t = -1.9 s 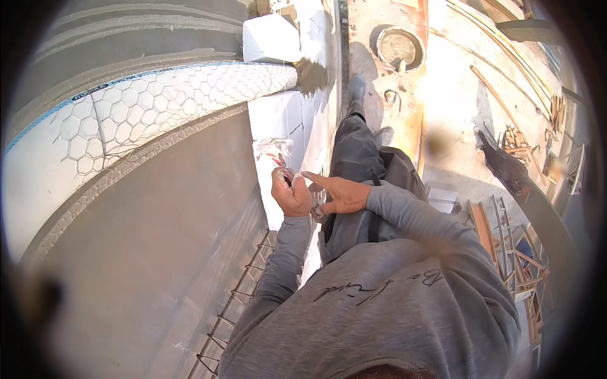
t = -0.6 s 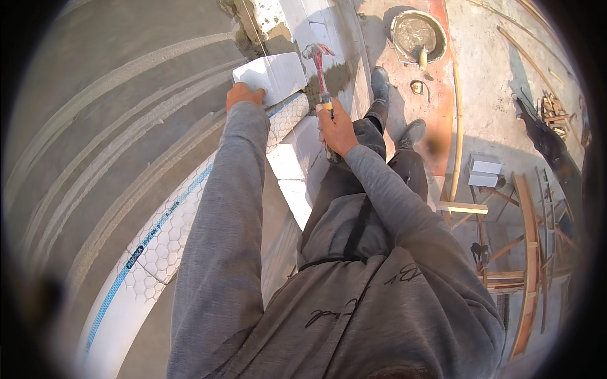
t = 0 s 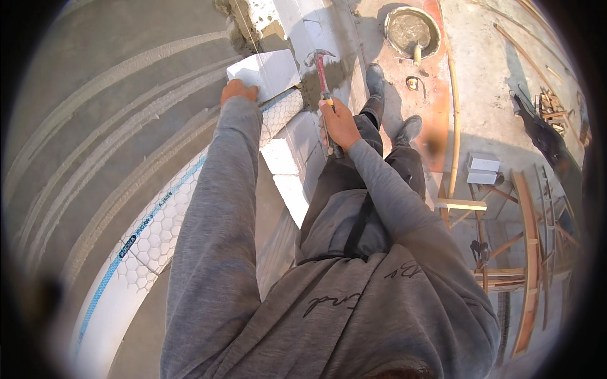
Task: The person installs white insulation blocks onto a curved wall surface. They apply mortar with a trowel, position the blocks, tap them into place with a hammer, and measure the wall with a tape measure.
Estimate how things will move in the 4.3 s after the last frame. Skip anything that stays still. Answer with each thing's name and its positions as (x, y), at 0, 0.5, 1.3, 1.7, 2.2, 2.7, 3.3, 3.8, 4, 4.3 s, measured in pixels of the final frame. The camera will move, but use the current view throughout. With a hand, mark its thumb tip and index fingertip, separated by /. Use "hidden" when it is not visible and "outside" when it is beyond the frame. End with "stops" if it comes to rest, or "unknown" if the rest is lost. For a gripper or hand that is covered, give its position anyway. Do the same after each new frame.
red-shafted claw hammer: (325, 95) (300, 50) (286, 42) (289, 30) (281, 38) (291, 41) (330, 76) (297, 68) (319, 80) (326, 92)
left hand: (257, 89)/(241, 90) (259, 92)/(244, 92) (260, 97)/(245, 96) (262, 95)/(250, 93) (262, 97)/(248, 94) (262, 95)/(249, 91) (262, 93)/(248, 90) (259, 88)/(250, 85) (256, 88)/(248, 81) (274, 87)/(261, 63)
right hand: (320, 103)/(320, 106) (297, 54)/(300, 55) (289, 45)/(287, 38) (290, 41)/(290, 37) (285, 47)/(282, 41) (292, 49)/(290, 44) (325, 85)/(327, 75) (296, 78)/(294, 74) (311, 86)/(310, 79) (320, 101)/(320, 92)

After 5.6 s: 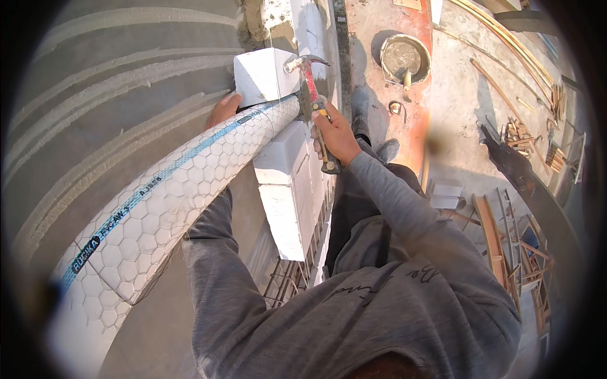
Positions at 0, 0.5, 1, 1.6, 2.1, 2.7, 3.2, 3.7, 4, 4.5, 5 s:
red-shafted claw hammer: (318, 107) (330, 107) (313, 103) (317, 108) (289, 75) (279, 65) (339, 94) (342, 71) (389, 142) (379, 139) (377, 135)
left hand: (238, 95)/(244, 96) (217, 134)/(232, 126) (248, 75)/(217, 64) (253, 82)/(241, 84) (278, 103)/(270, 103) (281, 102)/(278, 98) (271, 107)/(268, 103) (270, 108)/(263, 107) (324, 112)/(314, 80) (366, 163)/(361, 141) (317, 103)/(310, 79)
right hand: (312, 118)/(313, 103) (328, 119)/(331, 103) (320, 122)/(318, 96) (311, 116)/(311, 105) (309, 93)/(290, 62) (297, 74)/(274, 56) (340, 107)/(341, 81) (344, 83)/(350, 69) (384, 146)/(389, 141) (384, 131)/(391, 119) (395, 116)/(400, 107)

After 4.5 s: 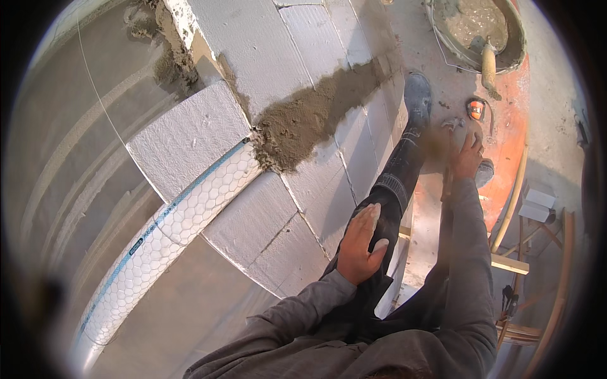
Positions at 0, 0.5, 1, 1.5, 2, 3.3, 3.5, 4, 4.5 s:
orange and black tape measure with yellow blade: (476, 110) (483, 115) (389, 356) hidden outside hidden hidden hidden outside
left hand: (383, 241)/(378, 207) (301, 140)/(275, 105) (415, 335)/(421, 305) outside outside (202, 79)/(204, 72) (217, 65)/(219, 58) (218, 72)/(220, 70) (219, 78)/(217, 75)
right hand: (459, 146)/(470, 128) (478, 122)/(485, 107) (446, 310)/(425, 286) unknown

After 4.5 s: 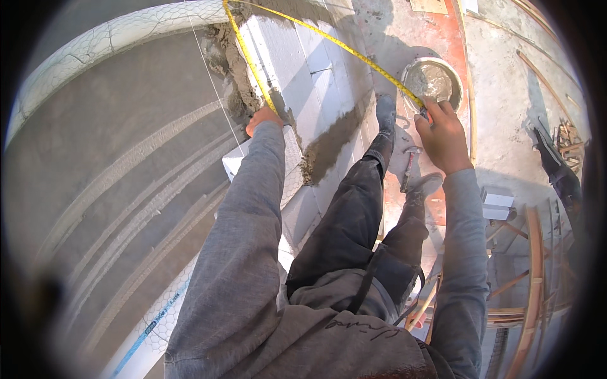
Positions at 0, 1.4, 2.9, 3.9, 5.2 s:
orange and black tape measure with yellow blade: (426, 112) (422, 123) (480, 257) (440, 281) (435, 314)
left hand: (274, 120)/(268, 116) (270, 122)/(262, 117) (292, 103)/(292, 100) (437, 254)/(440, 251) (446, 280)/(451, 274)
right hand: (420, 118)/(424, 98) (424, 131)/(430, 112) (470, 260)/(478, 248) (431, 283)/(447, 267) (414, 294)/(429, 280)

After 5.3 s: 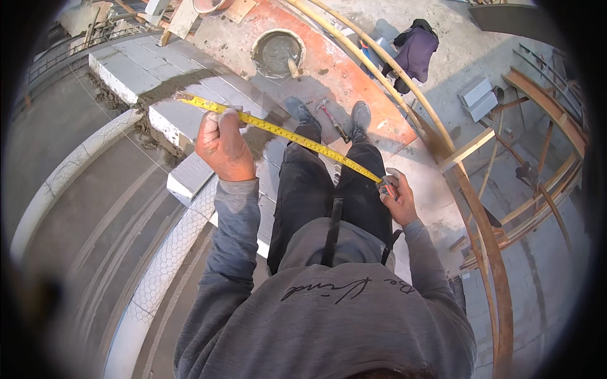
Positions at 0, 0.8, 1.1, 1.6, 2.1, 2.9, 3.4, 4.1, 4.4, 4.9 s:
orange and black tape measure with yellow blade: (388, 187) (379, 88) (389, 102) (369, 68) (373, 62) (363, 84) (337, 118) (350, 102) (324, 111) (317, 115)
left hand: (241, 116)/(246, 110) (166, 202)/(185, 180) (45, 311)/(34, 280) (355, 307)/(296, 166) (331, 235)/(307, 208) (298, 242)/(280, 214) (260, 245)/(241, 217) (269, 270)/(245, 236) (279, 247)/(254, 218) (281, 245)/(252, 217)
right hand: (380, 196)/(384, 170) (361, 198)/(346, 155) (376, 218)/(362, 168) (343, 222)/(317, 149) (304, 203)/(298, 172) (270, 213)/(265, 173) (39, 253)/(57, 211) (220, 270)/(232, 261) unknown

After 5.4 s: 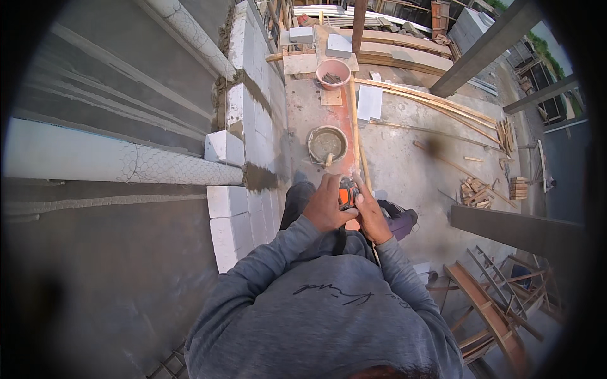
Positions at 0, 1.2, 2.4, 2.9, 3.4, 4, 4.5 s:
orange and black tape measure with yellow blade: (346, 194) (331, 80) stops
left hand: (353, 209)/(341, 174) (274, 191)/(265, 184) (267, 214)/(262, 212) (264, 215)/(259, 213) (271, 250)/(266, 249) (253, 257)/(243, 255) (249, 265)/(234, 265)
right hand: (358, 191)/(356, 176) (367, 221)/(369, 214) (393, 232)/(395, 225) (385, 210)/(384, 201) (391, 228)/(391, 220) (398, 227)/(397, 218) (399, 221)/(396, 211)

